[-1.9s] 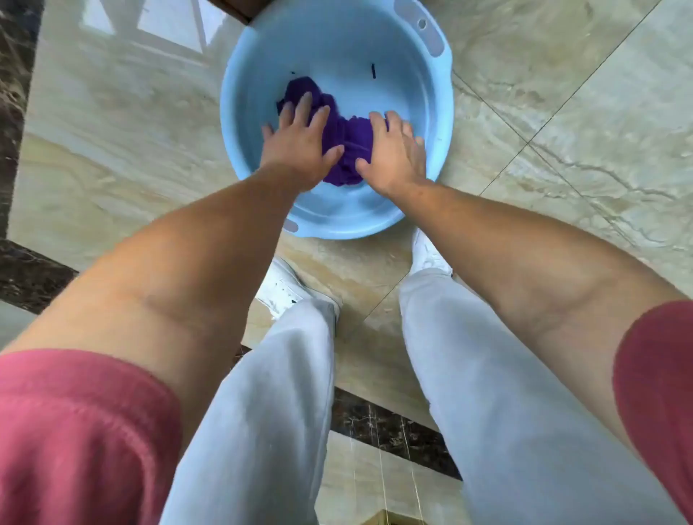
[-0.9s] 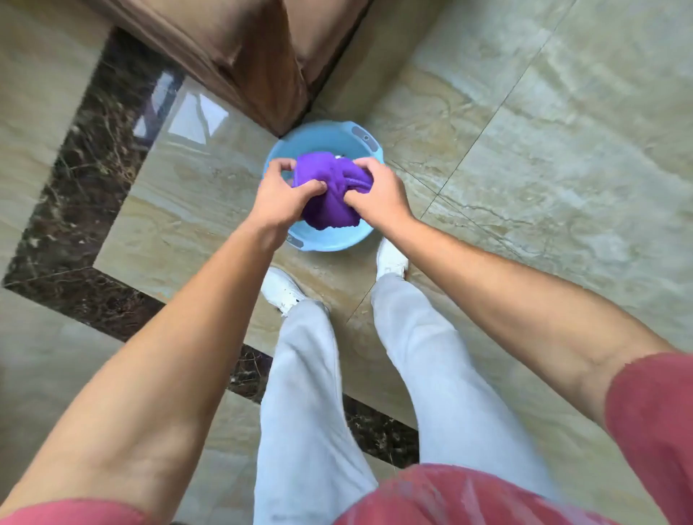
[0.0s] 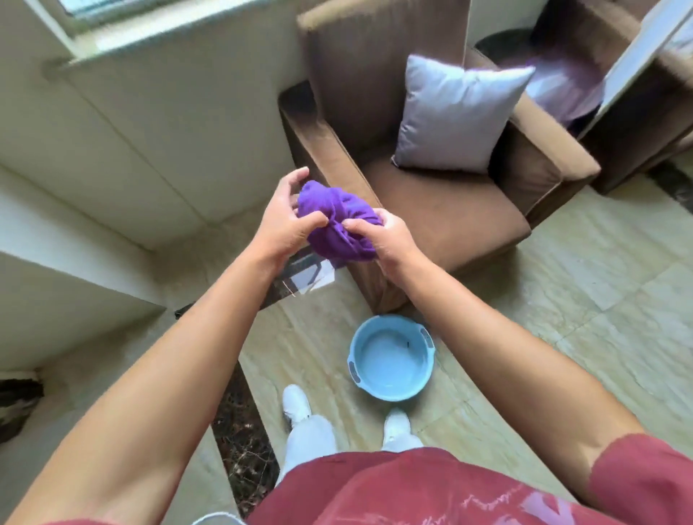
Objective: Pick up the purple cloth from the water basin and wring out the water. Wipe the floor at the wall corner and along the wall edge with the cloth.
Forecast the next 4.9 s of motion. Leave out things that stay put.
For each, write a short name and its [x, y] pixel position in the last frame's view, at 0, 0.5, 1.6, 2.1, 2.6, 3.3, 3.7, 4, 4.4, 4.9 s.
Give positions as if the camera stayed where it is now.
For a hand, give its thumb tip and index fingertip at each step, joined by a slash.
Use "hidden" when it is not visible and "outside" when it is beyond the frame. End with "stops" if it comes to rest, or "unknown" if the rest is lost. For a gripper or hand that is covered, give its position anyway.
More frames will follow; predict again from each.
purple cloth: [338, 222] [176, 143] [218, 121] [260, 170] [275, 190] [283, 195] [282, 194] [282, 195] [258, 208] [269, 201]
left hand: [326, 223]/[312, 180] [157, 129]/[167, 120] [207, 114]/[207, 112] [235, 184]/[230, 176] [262, 210]/[255, 200] [274, 226]/[262, 211] [267, 229]/[254, 215] [265, 232]/[255, 216] [259, 237]/[243, 222] [242, 249]/[224, 237]
right hand: [343, 228]/[351, 223] [172, 134]/[191, 124] [213, 130]/[224, 116] [258, 178]/[265, 165] [275, 197]/[275, 184] [278, 205]/[283, 192] [276, 201]/[280, 194] [281, 204]/[282, 194] [255, 216]/[254, 207] [270, 209]/[270, 199]

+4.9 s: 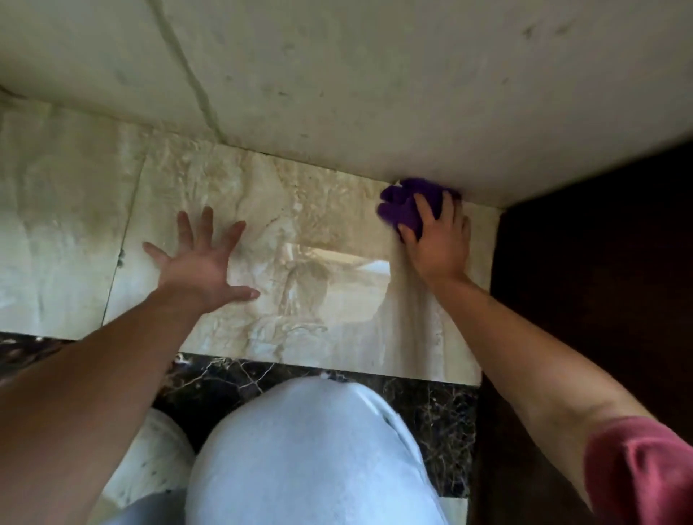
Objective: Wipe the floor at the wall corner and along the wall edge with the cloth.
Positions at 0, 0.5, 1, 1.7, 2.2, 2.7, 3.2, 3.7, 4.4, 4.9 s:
purple cloth: [417, 207] [324, 182] [310, 180] [83, 127] [21, 112] [10, 121] outside outside outside outside
left hand: [261, 292]/[239, 219] [265, 287]/[240, 218] [175, 281]/[129, 209] [108, 276]/[44, 218] [79, 304]/[2, 247] [77, 305]/outside [41, 337]/outside [8, 391]/outside outside outside
right hand: [404, 226]/[421, 200] [312, 206]/[327, 177] [305, 202]/[318, 172] [91, 147]/[95, 116] [6, 122]/[27, 107] [39, 137]/outside [4, 212]/outside outside outside outside

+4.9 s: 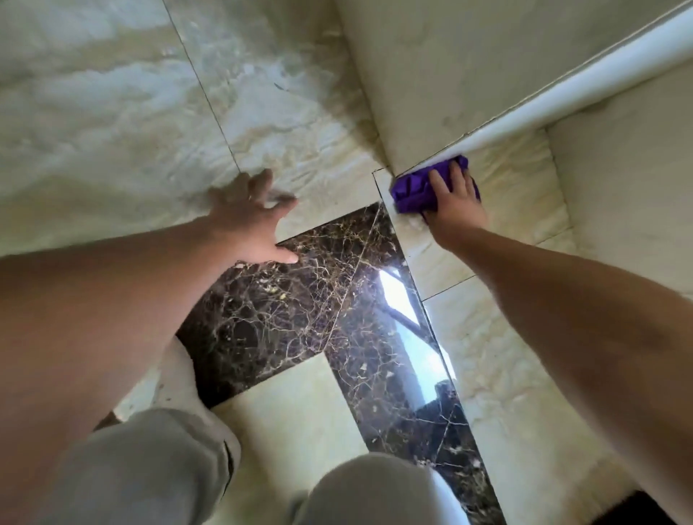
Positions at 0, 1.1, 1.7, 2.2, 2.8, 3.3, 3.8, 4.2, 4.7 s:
purple cloth: [429, 186] [349, 185] [328, 93] [317, 67] [315, 69] [325, 93] [323, 77] outside outside
left hand: [297, 258]/[295, 191] [263, 231]/[256, 142] [224, 178]/[209, 71] [219, 176]/[202, 66] [220, 175]/[205, 66] [188, 121]/outside [210, 105]/[196, 6] [206, 108]/[197, 10] [142, 30]/outside
right hand: [428, 210]/[434, 171] [355, 212]/[349, 173] [315, 116]/[330, 81] [309, 75]/[312, 63] [301, 62]/[311, 39] [308, 111]/[323, 85] [310, 95]/[317, 61] outside [290, 11]/outside

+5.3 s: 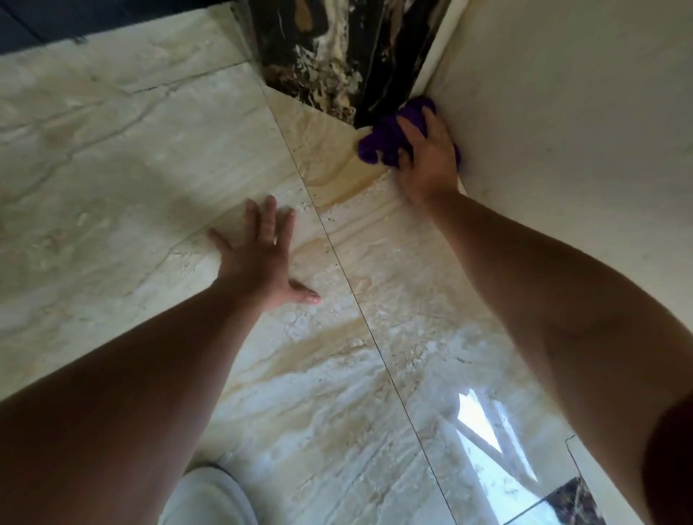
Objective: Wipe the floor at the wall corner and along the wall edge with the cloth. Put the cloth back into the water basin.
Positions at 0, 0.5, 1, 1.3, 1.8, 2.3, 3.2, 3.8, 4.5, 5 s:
purple cloth: [401, 135] [372, 168] [347, 162] [341, 159] [263, 118] [357, 160] [286, 130] [442, 226] hidden hidden
left hand: [319, 303]/[288, 207] [282, 276]/[275, 187] [271, 288]/[242, 191] [275, 287]/[241, 190] [273, 287]/[240, 189] [275, 286]/[239, 190] [227, 257]/[182, 172] [197, 264]/[154, 179] unknown
right hand: [403, 151]/[404, 120] [370, 196]/[369, 145] [340, 179]/[341, 135] [333, 181]/[334, 136] [268, 141]/[245, 102] [357, 182]/[349, 154] [299, 151]/[281, 113] [449, 216]/[442, 209] unknown

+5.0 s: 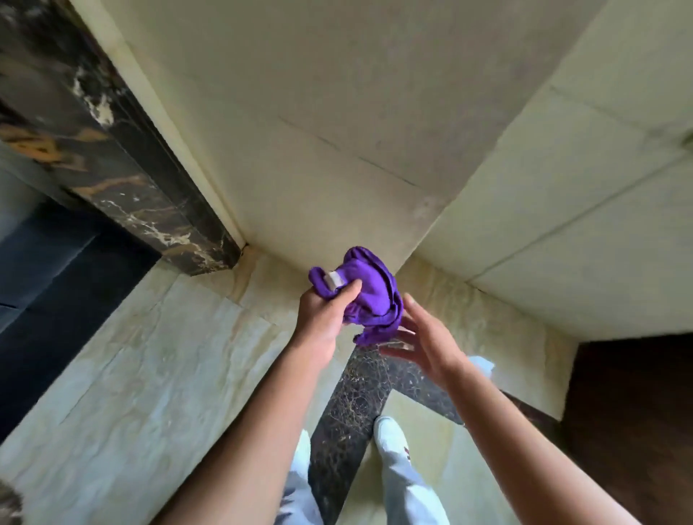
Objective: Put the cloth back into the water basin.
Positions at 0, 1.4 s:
purple cloth: [363, 292] outside
left hand: [363, 286]/[356, 284] outside
right hand: [402, 297]/[383, 306] outside

